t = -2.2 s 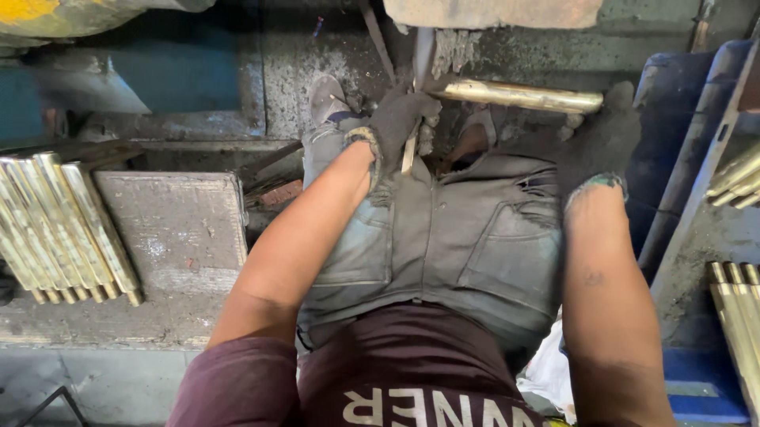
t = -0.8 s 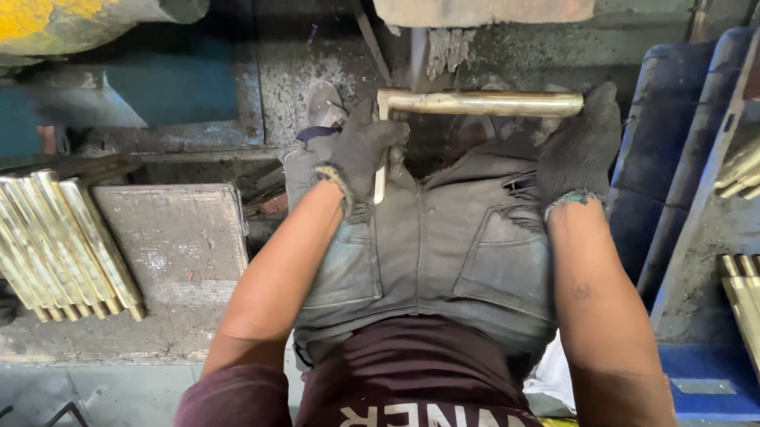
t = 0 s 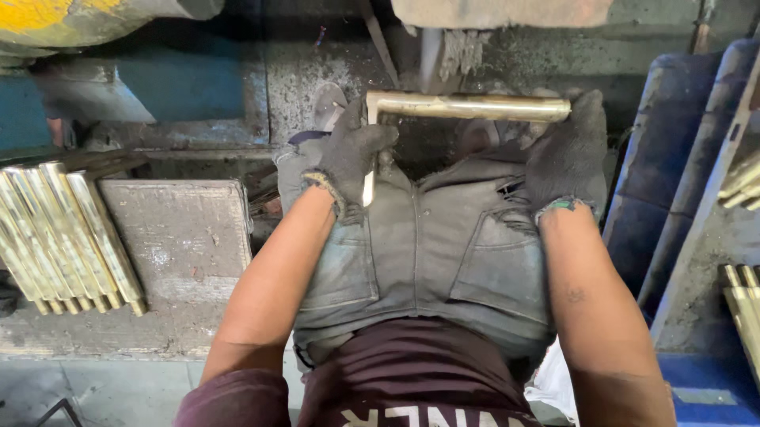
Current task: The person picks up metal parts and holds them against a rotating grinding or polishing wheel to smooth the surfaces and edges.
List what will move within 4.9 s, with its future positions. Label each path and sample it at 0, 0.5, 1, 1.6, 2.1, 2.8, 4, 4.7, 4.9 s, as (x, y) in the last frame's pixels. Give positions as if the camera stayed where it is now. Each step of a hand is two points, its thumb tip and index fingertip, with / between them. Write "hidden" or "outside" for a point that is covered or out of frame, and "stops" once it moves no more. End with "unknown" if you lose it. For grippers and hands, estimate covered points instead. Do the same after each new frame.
L-shaped brass handle: (457, 107) (457, 102) (458, 164) (453, 180) (455, 166) (456, 144) (456, 156) (470, 158) (467, 140)
left hand: (393, 133)/(390, 104) (387, 114)/(388, 110) (381, 147)/(379, 90) (423, 102)/(418, 92) (425, 100)/(420, 83) (416, 98)/(426, 78) (436, 90)/(428, 79) (453, 96)/(446, 82) (460, 96)/(447, 81)
right hand: (601, 93)/(566, 89) (572, 82)/(544, 92) (594, 212)/(588, 193) (468, 277)/(440, 260) (474, 248)/(442, 240) (463, 183)/(430, 188) (453, 242)/(443, 225) (468, 220)/(457, 229) (464, 212)/(449, 206)

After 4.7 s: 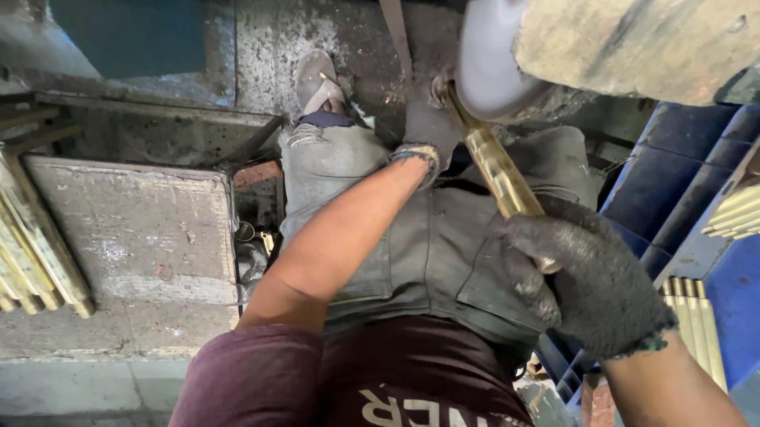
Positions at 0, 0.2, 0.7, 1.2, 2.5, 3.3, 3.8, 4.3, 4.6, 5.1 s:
L-shaped brass handle: (493, 164) (489, 149) (496, 305) (613, 381) (639, 361) (524, 140) (513, 118) (507, 348) (395, 284) (114, 303)
left hand: (462, 94)/(457, 78) (468, 95)/(457, 76) (511, 165)/(494, 126) (690, 254)/(723, 211) (657, 201)/(745, 196) (447, 107)/(433, 81) (449, 108)/(440, 72) (459, 181)/(481, 169) (369, 247)/(356, 200) (167, 211)/(151, 194)
right hand: (526, 237)/(504, 241) (515, 225)/(494, 217) (490, 375)/(480, 317) (496, 417)/(495, 341) (510, 407)/(484, 370) (644, 123)/(638, 127) (635, 98)/(612, 118) (497, 348)/(510, 280) (426, 311)/(473, 265) (429, 301)/(451, 254)

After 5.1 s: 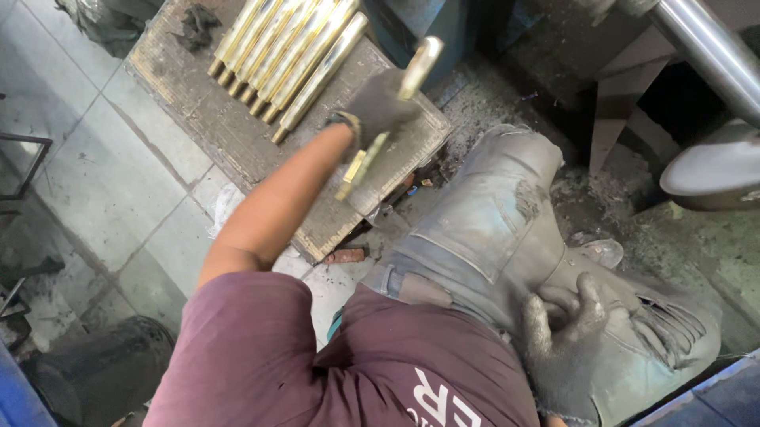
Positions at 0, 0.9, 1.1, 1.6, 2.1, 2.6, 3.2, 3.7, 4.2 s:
L-shaped brass handle: (392, 113) (364, 89) (375, 82) stops
left hand: (422, 109)/(417, 96) (370, 94)/(360, 71) (407, 117)/(392, 95) (416, 133)/(408, 122) (434, 139)/(427, 123) (470, 109)/(474, 101) (499, 113)/(501, 111) (506, 125)/(508, 125) (613, 194)/(611, 190)
right hand: (530, 306)/(583, 279) (567, 303)/(617, 286) (601, 296)/(645, 288) (696, 326)/(729, 338) (687, 311)/(719, 313) (636, 287)/(680, 277) outside outside outside

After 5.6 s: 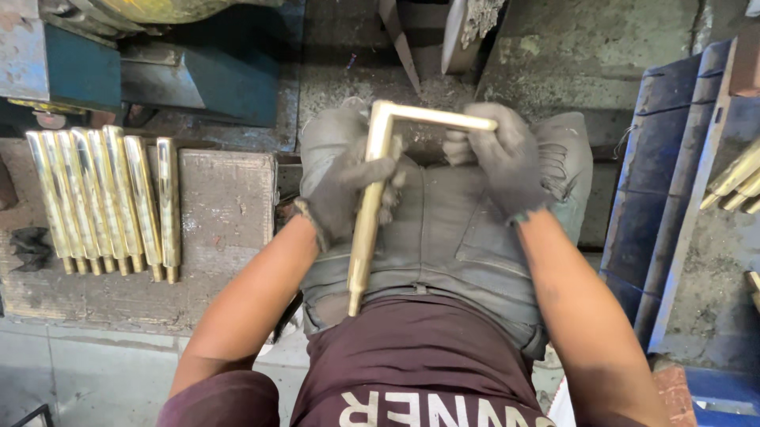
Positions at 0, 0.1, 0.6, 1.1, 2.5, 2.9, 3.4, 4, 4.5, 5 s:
L-shaped brass handle: (373, 190) (367, 183) (364, 157) (368, 145) (422, 151) (456, 139) (519, 195) (582, 172) (560, 94) (550, 83)
left hand: (394, 165)/(397, 147) (387, 140)/(391, 137) (372, 103)/(385, 114) (377, 98)/(389, 98) (438, 103)/(445, 103) (471, 144)/(487, 100) (410, 120)/(432, 101) (443, 155)/(463, 141) (454, 88)/(463, 99) (452, 87)/(461, 96)
right hand: (476, 123)/(465, 119) (462, 111)/(450, 102) (445, 91)/(431, 92) (446, 88)/(448, 91) (504, 92)/(497, 92) (559, 106)/(558, 87) (503, 220)/(521, 198) (564, 144)/(570, 146) (550, 87)/(552, 88) (548, 85)/(547, 89)

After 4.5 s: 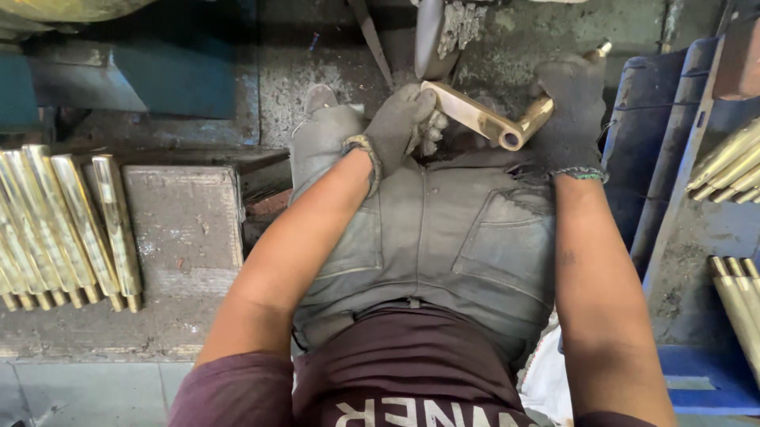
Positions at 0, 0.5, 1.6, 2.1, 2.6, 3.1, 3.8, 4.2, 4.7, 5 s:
L-shaped brass handle: (549, 104) (542, 96) (491, 96) (475, 93) (528, 134) (519, 132) (515, 110) (517, 100) (512, 273) (536, 284)
left hand: (435, 90)/(445, 102) (433, 87)/(443, 97) (392, 81)/(402, 90) (387, 86)/(394, 91) (405, 93)/(413, 102) (425, 79)/(437, 75) (414, 73)/(425, 80) (420, 76)/(430, 90) (457, 163)/(479, 139) (464, 165)/(482, 134)
right hand: (536, 87)/(538, 88) (534, 84)/(533, 89) (486, 85)/(504, 52) (477, 81)/(502, 50) (511, 137)/(514, 127) (506, 124)/(512, 122) (484, 109)/(493, 90) (486, 109)/(495, 94) (483, 268)/(487, 241) (488, 297)/(503, 252)

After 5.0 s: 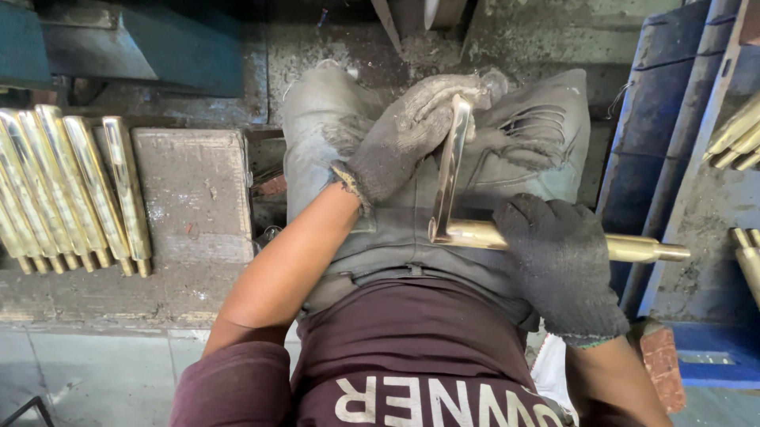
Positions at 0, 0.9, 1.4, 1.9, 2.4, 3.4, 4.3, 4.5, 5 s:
L-shaped brass handle: (534, 241) (527, 231) (646, 243) (525, 144) (442, 115) (462, 46) (446, 36) (464, 34) (440, 27)
reddish-brown polishing compound bar: (752, 24) (752, 24) (752, 24) (752, 24) (752, 24) (480, 75) (517, 19) outside outside
left hand: (457, 114)/(478, 85) (453, 113)/(474, 80) (417, 112)/(424, 90) (367, 103)/(390, 112) (296, 95)/(314, 103) (386, 25)/(385, 45) (389, 20)/(391, 38) (382, 19)/(384, 36) (346, 14)/(346, 24)
right hand: (486, 261)/(501, 212) (497, 247)/(498, 212) (560, 233)/(588, 221) (654, 142)/(622, 143) (512, 185)/(512, 176) (448, 106)/(469, 56) (482, 34)/(520, 0) outside outside

